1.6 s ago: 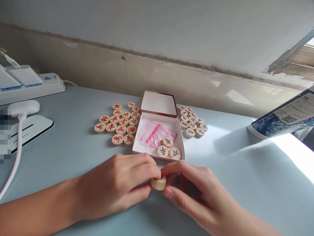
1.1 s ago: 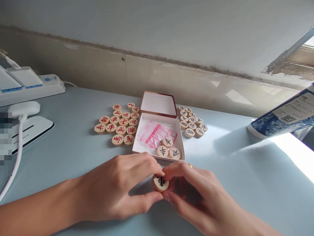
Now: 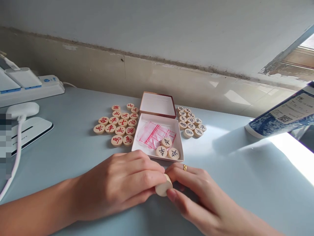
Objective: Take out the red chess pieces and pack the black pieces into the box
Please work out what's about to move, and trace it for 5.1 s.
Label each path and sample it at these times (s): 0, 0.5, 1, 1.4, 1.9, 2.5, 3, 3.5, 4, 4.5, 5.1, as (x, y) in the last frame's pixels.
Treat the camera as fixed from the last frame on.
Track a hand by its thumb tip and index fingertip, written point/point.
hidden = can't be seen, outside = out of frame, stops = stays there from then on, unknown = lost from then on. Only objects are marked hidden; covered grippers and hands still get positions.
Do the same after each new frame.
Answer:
round wooden chess piece with black character: (163, 186) (162, 181) (152, 150) (150, 148) (152, 150) (154, 154) (154, 153) (157, 156) stops
round wooden chess piece with black character: (166, 142) (166, 142) (166, 142) (166, 142) (167, 143) (163, 145) (158, 143) (152, 144) hidden hidden hidden
round wooden chess piece with black character: (161, 151) (161, 151) (161, 151) (161, 151) (164, 154) (164, 155) (164, 155) (165, 156) (166, 157) stops
left hand: (156, 181)/(170, 185) (149, 189)/(169, 192) (140, 156)/(155, 156) (144, 154)/(153, 156) (144, 155)/(154, 156) (144, 158)/(155, 158) (144, 158)/(156, 158) (150, 162)/(161, 147) (147, 160)/(155, 152) (144, 160)/(157, 156) (144, 162)/(156, 161)
right hand: (166, 187)/(176, 203) (164, 184)/(167, 197) (166, 194)/(168, 205) (166, 194)/(169, 209) (166, 169)/(165, 145) (166, 168)/(165, 145) (160, 165)/(163, 144) (164, 169)/(157, 148) (166, 171)/(158, 156) (171, 168)/(164, 156) (173, 166)/(162, 156)

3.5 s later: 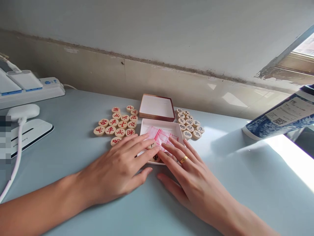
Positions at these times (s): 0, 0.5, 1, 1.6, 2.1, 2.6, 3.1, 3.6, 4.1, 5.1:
round wooden chess piece with black character: (151, 146) hidden hidden hidden (143, 156) stops
round wooden chess piece with black character: (187, 134) (187, 134) (187, 134) (187, 134) (187, 134) (187, 134) (187, 134) (187, 139) (171, 174) (158, 188)
left hand: (149, 163)/(160, 149) (146, 161)/(154, 154) (143, 161)/(156, 158) (143, 164)/(155, 163) (144, 162)/(156, 159) (142, 162)/(155, 160) (143, 169)/(156, 170) (142, 186)/(148, 188) (159, 193)/(148, 198) (160, 196)/(151, 191)
right hand: (163, 171)/(156, 150) (165, 173)/(157, 158) (170, 169)/(162, 158) (171, 168)/(161, 158) (171, 168)/(163, 156) (170, 168)/(164, 158) (198, 141)/(192, 135) (189, 146)/(184, 143) (173, 181)/(169, 171) (168, 196)/(160, 196)

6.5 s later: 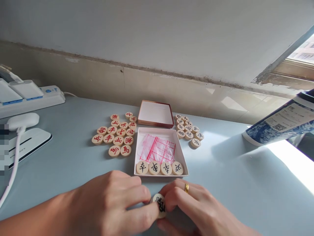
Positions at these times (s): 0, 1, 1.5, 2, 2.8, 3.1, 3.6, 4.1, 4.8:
round wooden chess piece with black character: (159, 205) (172, 154) (172, 154) (172, 154) (172, 158) (174, 153) stops
round wooden chess piece with black character: (195, 143) (195, 143) (194, 143) (197, 144) (194, 145) (194, 143) (193, 159) (163, 206) (160, 202)
left hand: (151, 213)/(154, 217) (142, 173)/(144, 175) (142, 173)/(142, 178) (143, 172)/(144, 176) (144, 175)/(143, 180) (143, 171)/(143, 177) (147, 192)/(144, 199) (159, 209)/(146, 214) (153, 202)/(154, 196)
right hand: (162, 214)/(171, 218) (180, 158)/(174, 155) (198, 145)/(191, 135) (203, 149)/(194, 143) (182, 166)/(172, 163) (200, 149)/(193, 144) (191, 160)/(191, 156) (160, 207)/(164, 209) (165, 208)/(165, 208)

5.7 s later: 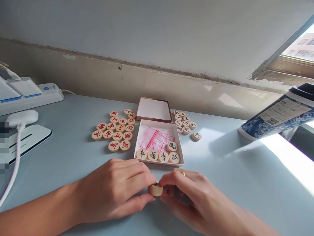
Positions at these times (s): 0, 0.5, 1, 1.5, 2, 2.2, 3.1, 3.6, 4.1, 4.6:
round wooden chess piece with black character: (156, 189) (156, 187) (156, 188) (156, 185) (157, 191) (158, 190) (156, 185) stops
left hand: (150, 190)/(153, 189) (149, 188)/(151, 192) (153, 191)/(157, 185) (153, 189)/(160, 180) (150, 186)/(148, 196) (155, 202)/(148, 194) (153, 190)/(157, 186) (151, 184)/(156, 183) (153, 187)/(155, 183) (147, 181)/(154, 186)
right hand: (167, 194)/(164, 195) (162, 196)/(163, 194) (163, 195)/(163, 193) (164, 190)/(162, 188) (158, 199)/(157, 193) (162, 204)/(159, 196) (164, 191)/(161, 193) (164, 193)/(160, 192) (164, 188)/(162, 187) (160, 191)/(161, 191)

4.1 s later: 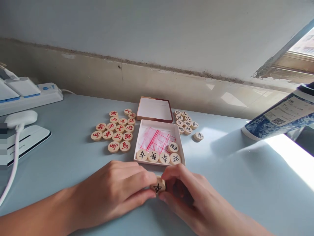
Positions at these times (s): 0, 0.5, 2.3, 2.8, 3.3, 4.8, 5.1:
round wooden chess piece with black character: (158, 186) (157, 189) (167, 177) (171, 153) (166, 152) (163, 148) (163, 146)
left hand: (153, 190)/(156, 186) (147, 183)/(154, 188) unknown
right hand: (164, 190)/(163, 189) (160, 194)/(161, 194) (175, 184)/(169, 182) (176, 159)/(170, 156) (173, 164)/(164, 155) (166, 170)/(162, 151) (187, 153)/(173, 141)

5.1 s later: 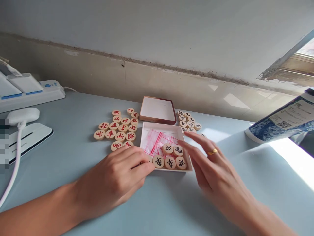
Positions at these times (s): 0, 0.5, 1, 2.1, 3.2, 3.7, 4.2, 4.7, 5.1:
round wooden chess piece with black character: (202, 136) (202, 137) (202, 139) (161, 194) stops
left hand: (141, 169)/(153, 172) (141, 167)/(154, 172) (147, 169)/(154, 170) (152, 195)/(154, 203) (150, 204)/(158, 199) (146, 198)/(157, 196) (150, 197)/(167, 192) (153, 195)/(167, 195) (158, 195)/(170, 188)
right hand: (191, 155)/(177, 143) (205, 150)/(190, 140) (205, 148)/(194, 136) (183, 216)/(174, 215) (171, 218)/(156, 204) (170, 203)/(162, 204) (169, 204)/(169, 206) (167, 206)/(176, 213) (170, 198)/(179, 213)

